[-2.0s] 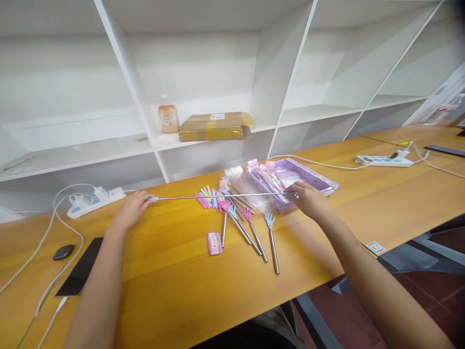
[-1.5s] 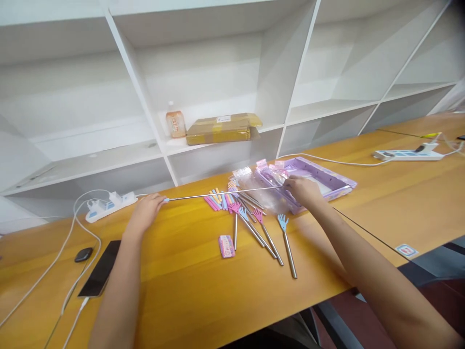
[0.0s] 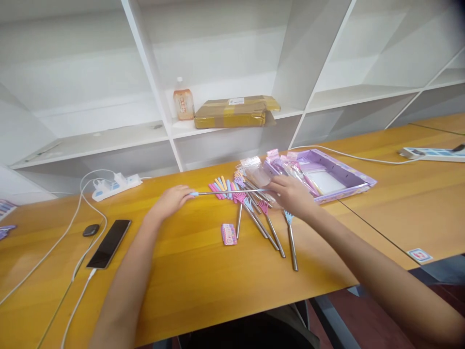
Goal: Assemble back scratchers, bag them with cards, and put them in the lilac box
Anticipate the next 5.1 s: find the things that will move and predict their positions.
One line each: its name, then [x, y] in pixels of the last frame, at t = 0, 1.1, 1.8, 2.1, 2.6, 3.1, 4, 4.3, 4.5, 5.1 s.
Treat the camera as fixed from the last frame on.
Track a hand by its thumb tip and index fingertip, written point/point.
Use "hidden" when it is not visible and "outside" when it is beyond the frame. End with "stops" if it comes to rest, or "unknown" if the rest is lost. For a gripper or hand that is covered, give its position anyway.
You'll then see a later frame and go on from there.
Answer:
blue back scratcher with blue grip: [229, 192] [239, 178] [220, 202] [218, 199] [206, 184] [225, 175] [221, 176] [240, 161] [237, 185] [225, 183]
clear plastic bag: hidden hidden hidden hidden [273, 184] [249, 179] [209, 173] [184, 165] [175, 166] [193, 167]
left hand: [192, 194]/[194, 196] [176, 184]/[173, 185] [208, 204]/[207, 204] [207, 202]/[208, 201] [195, 192]/[198, 178] [231, 193]/[230, 191] [228, 187]/[224, 191] [205, 172]/[203, 174] [187, 162]/[187, 170] [215, 174]/[209, 174]
right hand: [268, 188]/[267, 191] [295, 171]/[297, 173] [236, 202]/[233, 204] [246, 193]/[242, 195] [270, 178]/[269, 174] [240, 163]/[239, 166] [218, 176]/[220, 181] [236, 162]/[236, 166] [239, 189]/[242, 193] [229, 190]/[236, 195]

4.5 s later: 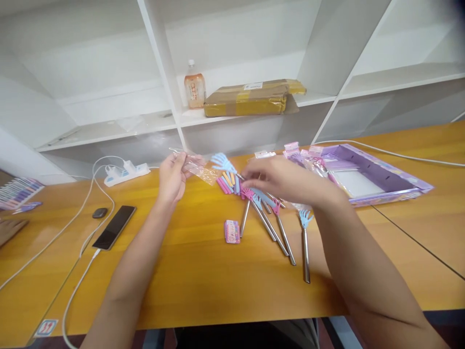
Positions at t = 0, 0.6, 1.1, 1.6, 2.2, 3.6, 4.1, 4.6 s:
blue back scratcher with blue grip: [241, 177] [229, 175] [215, 165] [199, 159] [197, 155] [207, 204] [205, 218] [206, 226]
clear plastic bag: [174, 152] [193, 154] [186, 156] [194, 156] [195, 153] [205, 199] [204, 217] [206, 224]
left hand: [188, 148]/[188, 158] [216, 163]/[212, 164] [198, 154]/[196, 159] [220, 167]/[216, 169] [225, 174]/[224, 174] [200, 161]/[198, 159] [206, 163]/[200, 172] [207, 175]/[204, 175]
right hand: [243, 181]/[247, 187] [233, 183]/[240, 189] [253, 184]/[258, 190] [231, 191]/[239, 179] [229, 175]/[232, 177] [223, 232]/[223, 229] [238, 234]/[226, 223] [233, 224]/[231, 222]

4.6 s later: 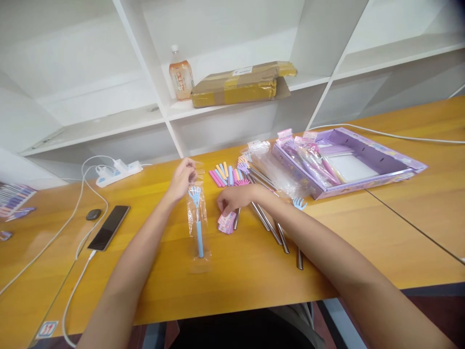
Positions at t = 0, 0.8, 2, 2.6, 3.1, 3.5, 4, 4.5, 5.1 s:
blue back scratcher with blue grip: [198, 221] [201, 224] [205, 228] [207, 229] [209, 225] [209, 225] [209, 228] [210, 222] [210, 206]
clear plastic bag: [198, 219] [200, 224] [204, 228] [206, 230] [208, 225] [208, 225] [208, 228] [209, 220] [210, 203]
small pink label card: [227, 220] [212, 189] [211, 170] [212, 175] [215, 177] [214, 175] [214, 176] [207, 173] [200, 156]
left hand: [197, 169]/[193, 169] [205, 166]/[199, 169] [216, 179]/[212, 168] [218, 181]/[217, 164] [218, 184]/[211, 154] [218, 184]/[214, 162] [214, 178]/[213, 168] [205, 172]/[204, 164] [187, 157]/[189, 155]
right hand: [226, 217]/[225, 215] [215, 183]/[219, 184] [219, 165]/[222, 168] [217, 164]/[221, 169] [217, 159]/[228, 171] [211, 177]/[224, 182] [212, 183]/[222, 183] [206, 198]/[209, 187] [209, 198]/[214, 197]

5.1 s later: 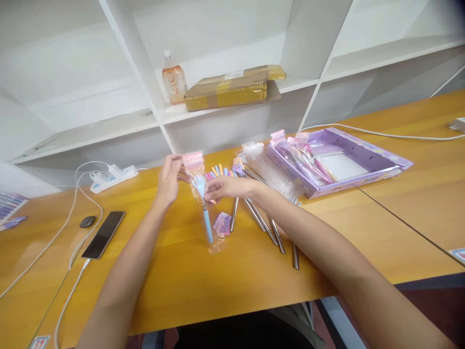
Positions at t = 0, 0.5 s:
blue back scratcher with blue grip: [205, 209] [315, 123]
clear plastic bag: [205, 207] [314, 116]
small pink label card: [193, 160] [310, 64]
right hand: [204, 202]/[209, 200] [314, 119]/[312, 117]

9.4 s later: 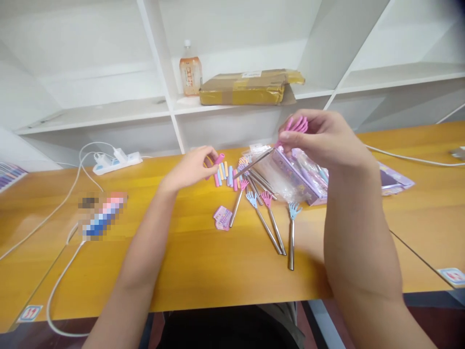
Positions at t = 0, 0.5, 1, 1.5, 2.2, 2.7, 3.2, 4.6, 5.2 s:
pink-headed steel back scratcher: [270, 150] [282, 128] [272, 130] [260, 128] [250, 138] [245, 146] [244, 150] [231, 161] [229, 172]
pink grip sleeve: [219, 160] [203, 168] [190, 167] [178, 156] [167, 158] [168, 162] [177, 165] [191, 169] [193, 178]
left hand: [218, 166]/[217, 166] [197, 172]/[205, 171] [193, 169]/[202, 166] [184, 157]/[191, 154] [175, 158]/[186, 151] [178, 164]/[189, 155] [187, 164]/[197, 158] [197, 164]/[203, 165] [200, 174]/[201, 177]
right hand: [273, 140]/[286, 140] [320, 88]/[322, 107] [305, 94]/[310, 110] [286, 104]/[295, 113] [276, 136]/[298, 134] [265, 150]/[286, 144] [257, 156]/[279, 151] [234, 172]/[256, 163] [236, 183]/[243, 164]

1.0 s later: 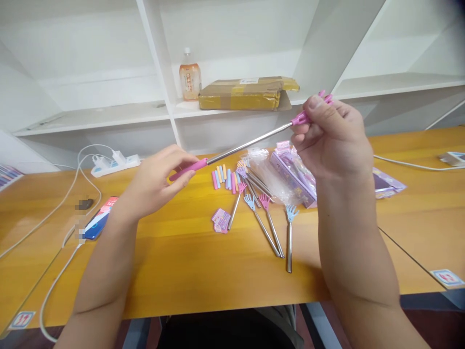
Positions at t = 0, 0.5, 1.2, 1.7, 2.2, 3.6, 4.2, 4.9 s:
pink-headed steel back scratcher: [269, 134] [258, 132] [248, 141] [243, 149] [242, 153] [229, 163] [228, 174] [228, 167]
pink grip sleeve: [190, 169] [182, 157] [176, 156] [179, 161] [187, 164] [196, 168] [195, 178] [196, 171]
left hand: [192, 171]/[201, 168] [184, 160]/[191, 156] [175, 160]/[186, 154] [178, 166]/[189, 157] [187, 166]/[196, 160] [197, 166]/[203, 167] [199, 176]/[200, 179] [190, 167]/[192, 174]
right hand: [299, 101]/[305, 116] [282, 110]/[291, 118] [272, 140]/[293, 138] [262, 153]/[282, 148] [255, 159]/[276, 154] [233, 174]/[254, 166] [235, 185]/[241, 167] [248, 168]/[243, 170]

